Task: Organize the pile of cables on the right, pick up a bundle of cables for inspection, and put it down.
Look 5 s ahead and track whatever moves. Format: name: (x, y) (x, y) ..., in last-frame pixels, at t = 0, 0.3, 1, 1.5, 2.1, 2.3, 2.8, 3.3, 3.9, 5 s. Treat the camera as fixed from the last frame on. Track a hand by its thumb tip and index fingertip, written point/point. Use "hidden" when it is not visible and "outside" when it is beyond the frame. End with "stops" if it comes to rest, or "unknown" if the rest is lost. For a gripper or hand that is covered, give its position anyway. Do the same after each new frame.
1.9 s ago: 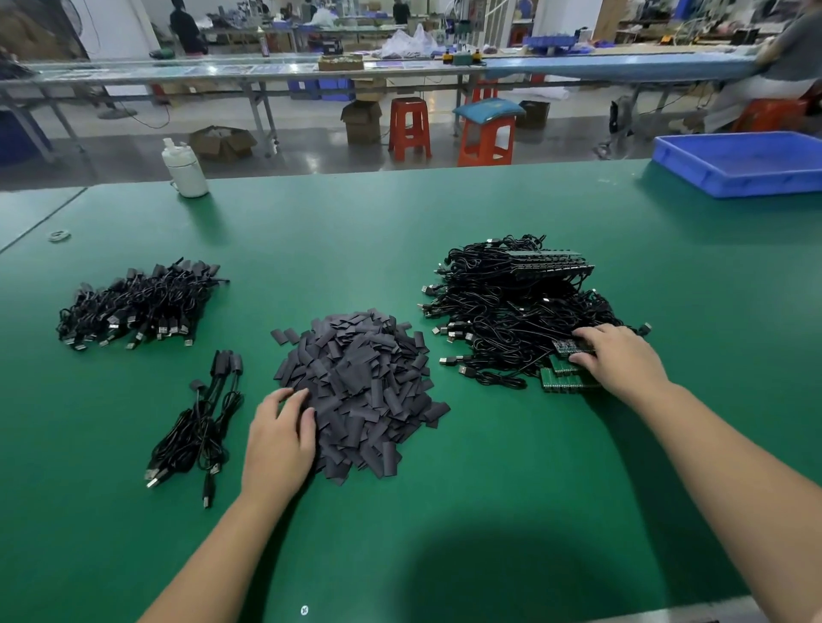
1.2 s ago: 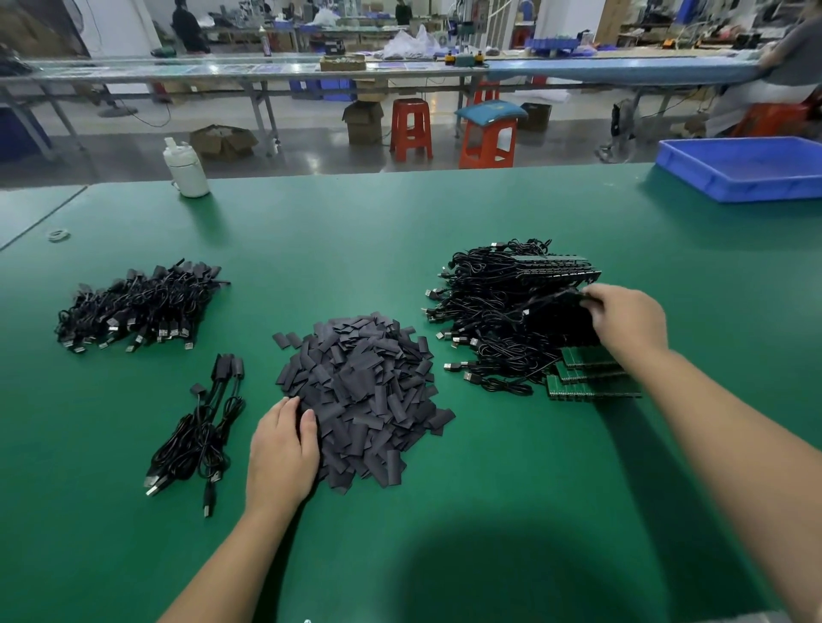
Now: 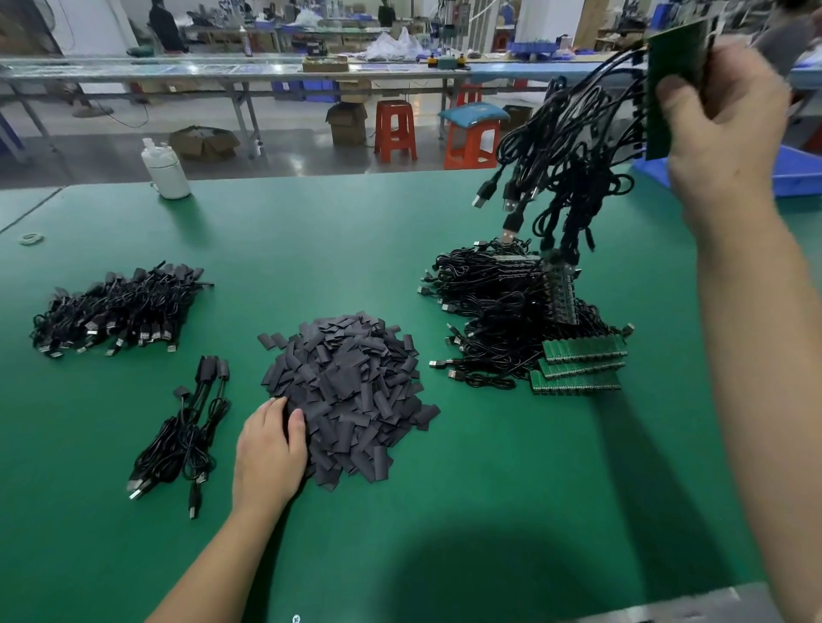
green circuit board strip with black cables: (604, 122) (601, 140) (483, 270) (474, 256) (431, 239) (446, 227) (465, 304) (447, 269) (444, 266) (477, 273)
green circuit board strip with black cables: (561, 276) (570, 282) (549, 350) (545, 343) (578, 284) (583, 319) (623, 271) (636, 275) (629, 282) (658, 385)
left hand: (295, 412)/(281, 401) (285, 411)/(273, 395) (504, 266)/(486, 272) (472, 234)/(452, 250) (411, 226)/(397, 235) (423, 211)/(430, 213) (472, 285)/(453, 277) (439, 254)/(424, 252) (433, 250)/(416, 250) (457, 247)/(432, 237)
right hand: (669, 84)/(664, 55) (644, 101)/(639, 79) (507, 252)/(500, 219) (560, 341)/(553, 327) (602, 259)/(594, 271) (602, 267)/(594, 276) (666, 212)/(649, 235) (686, 205)/(665, 216) (670, 215)/(645, 217) (603, 244)/(546, 314)

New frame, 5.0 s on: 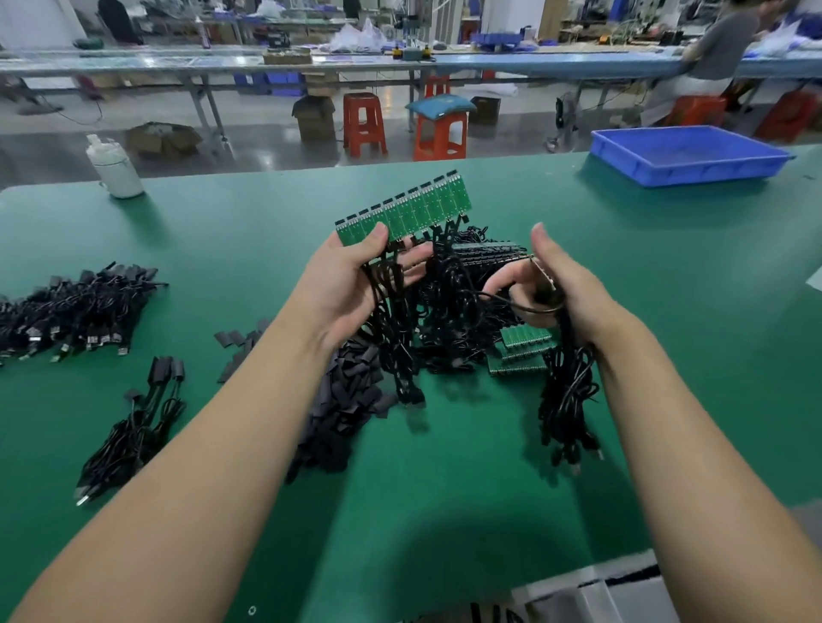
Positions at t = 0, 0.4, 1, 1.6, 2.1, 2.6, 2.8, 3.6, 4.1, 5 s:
green circuit board strip with black cables: (408, 257) (411, 258) (400, 270) (440, 345) (475, 365) (476, 374) (476, 384) (476, 384) hidden hidden
green circuit board strip with black cables: (565, 353) (566, 368) (547, 378) (528, 371) (547, 370) (544, 384) (541, 387) (529, 374) (516, 381) (520, 375)
left hand: (392, 233)/(371, 224) (402, 231)/(387, 225) (386, 247)/(364, 245) (445, 316)/(452, 308) (501, 316)/(497, 322) (481, 270)/(477, 291) (469, 284)/(468, 289) (420, 363)/(401, 356) (479, 334)/(478, 332) (447, 276)/(461, 287)
right hand: (526, 225)/(483, 295) (478, 300)/(470, 331) (479, 286)/(491, 310) (468, 264)/(472, 294) (507, 266)/(505, 292) (487, 307)/(486, 322) (473, 313)/(498, 333) (501, 324)/(504, 336) (478, 325)/(483, 343) (492, 307)/(500, 329)

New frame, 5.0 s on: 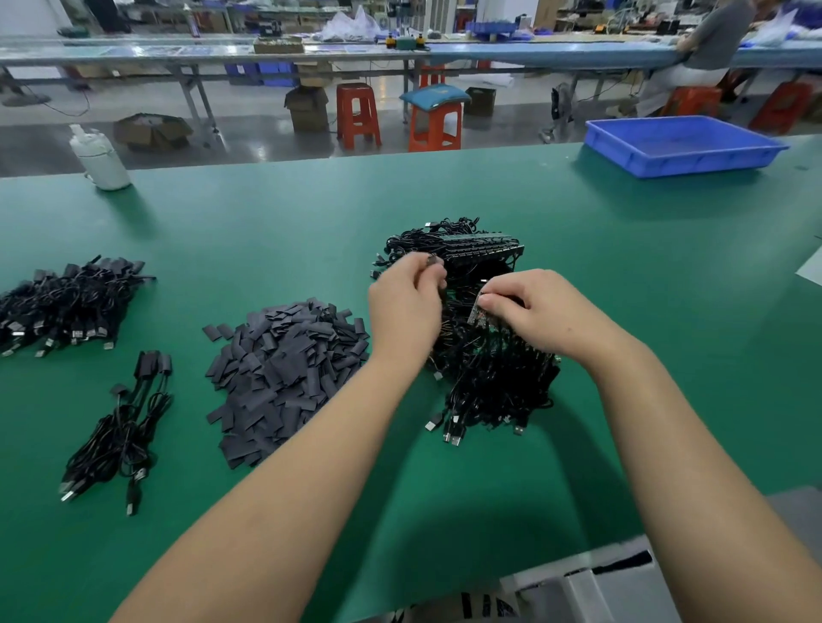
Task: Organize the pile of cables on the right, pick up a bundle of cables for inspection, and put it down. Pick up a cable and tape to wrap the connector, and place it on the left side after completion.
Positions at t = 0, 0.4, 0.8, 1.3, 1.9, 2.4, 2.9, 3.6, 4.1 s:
black USB cable with small board: (437, 315) (422, 280) (428, 330) (422, 425) (409, 424) (408, 431) (413, 455) (421, 465) (420, 468)
flat dark gray sleeve: hidden hidden hidden hidden (332, 369) (343, 414) (342, 436) (347, 439) (349, 446)
left hand: (434, 267)/(448, 277) (413, 217)/(426, 208) (428, 279)/(423, 273) (337, 347)/(350, 342) (332, 390)/(338, 381) (336, 417)/(348, 403) (336, 443)/(346, 429) (339, 444)/(349, 428) (348, 442)/(357, 423)
right hand: (480, 297)/(488, 320) (496, 293)/(494, 307) (475, 282)/(475, 275) (375, 364)/(365, 387) (380, 408)/(375, 426) (379, 411)/(369, 428) (374, 429)/(371, 452) (378, 431)/(377, 454) (375, 437)/(372, 461)

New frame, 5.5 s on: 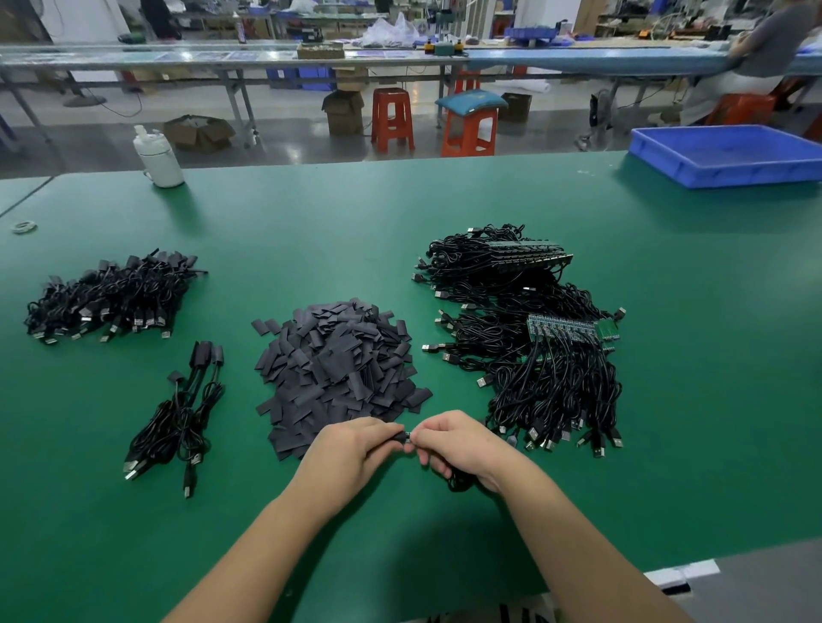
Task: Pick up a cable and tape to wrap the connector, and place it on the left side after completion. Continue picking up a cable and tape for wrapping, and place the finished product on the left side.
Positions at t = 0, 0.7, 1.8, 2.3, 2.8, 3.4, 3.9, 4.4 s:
green circuit board strip with black cables: (560, 367) (560, 367) (560, 367) (548, 366) (555, 366) (556, 387) (561, 388) (561, 376)
black USB cable with small board: (457, 475) (454, 482) (395, 410) (189, 414) stops
black USB cable with small board: hidden hidden hidden hidden hidden hidden (510, 359) (485, 352)
flat dark gray sleeve: (401, 438) (402, 445) (400, 329) (202, 352) (201, 351) hidden hidden hidden
left hand: (403, 445)/(407, 432) (398, 446)/(409, 432) (400, 418)/(403, 409) (211, 401)/(198, 412) (293, 347)/(286, 344) (525, 343)/(517, 359) (508, 317)/(520, 326) (499, 291)/(514, 288)
right hand: (411, 440)/(403, 454) (407, 440)/(400, 460) (395, 351)/(378, 357) (569, 323)/(565, 296) (547, 331)/(553, 319) (528, 333)/(534, 349) (539, 318)/(546, 337) (553, 313)/(552, 321)

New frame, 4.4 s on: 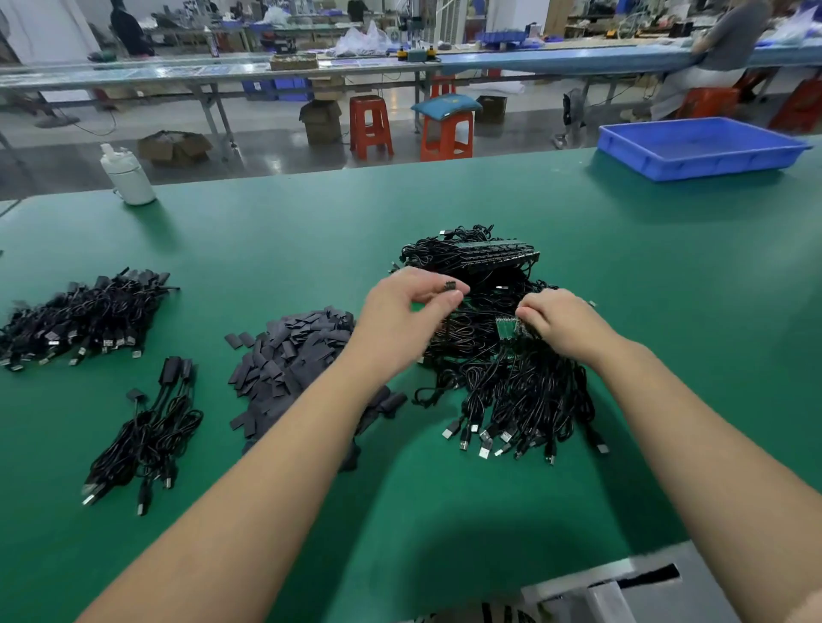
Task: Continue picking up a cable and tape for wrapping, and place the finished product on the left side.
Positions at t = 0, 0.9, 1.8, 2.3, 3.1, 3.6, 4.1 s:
black USB cable with small board: (446, 353) (451, 490) (460, 501) stops
flat dark gray sleeve: hidden hidden (361, 427) (347, 413) (363, 430) (363, 434) (367, 440)
left hand: (456, 293)/(469, 289) (346, 442)/(359, 424) (354, 428)/(358, 425) (346, 414)/(351, 414) (360, 432)/(367, 418) (364, 437)/(369, 416) (371, 443)/(375, 421)
right hand: (519, 311)/(520, 319) (398, 410)/(389, 430) (392, 428)/(385, 425) (396, 426)/(387, 423) (395, 428)/(383, 443) (394, 431)/(384, 448) (394, 432)/(386, 450)

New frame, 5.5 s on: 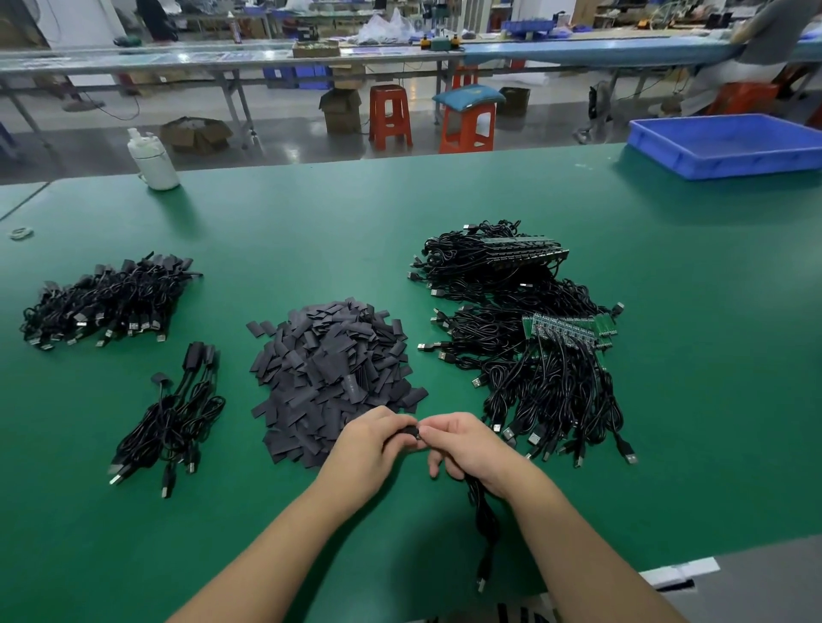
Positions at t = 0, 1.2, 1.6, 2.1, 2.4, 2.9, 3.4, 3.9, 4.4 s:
green circuit board strip with black cables: (557, 370) (557, 370) (557, 370) (557, 370) (557, 370) (557, 370) (544, 368) (519, 371) (513, 380)
black USB cable with small board: (482, 507) (477, 511) (479, 513) (460, 499) (418, 442) (230, 425) (176, 413) (163, 424) (163, 424)
flat dark gray sleeve: (410, 432) (408, 436) (409, 437) (403, 400) (400, 342) (278, 350) (189, 355) stops
left hand: (412, 435)/(419, 421) (384, 441)/(393, 431) (389, 443)/(403, 408) (394, 412)/(391, 392) (413, 421)/(430, 419) (263, 383)/(269, 383) (188, 395)/(183, 397) (420, 355)/(419, 337) (465, 337)/(473, 351)
right hand: (418, 430)/(406, 439) (416, 437)/(401, 433) (415, 438)/(401, 436) (418, 416)/(406, 416) (409, 361)/(400, 359) (465, 339)/(460, 331) (549, 343)/(550, 316) (484, 318)/(486, 324) (466, 321)/(473, 333)

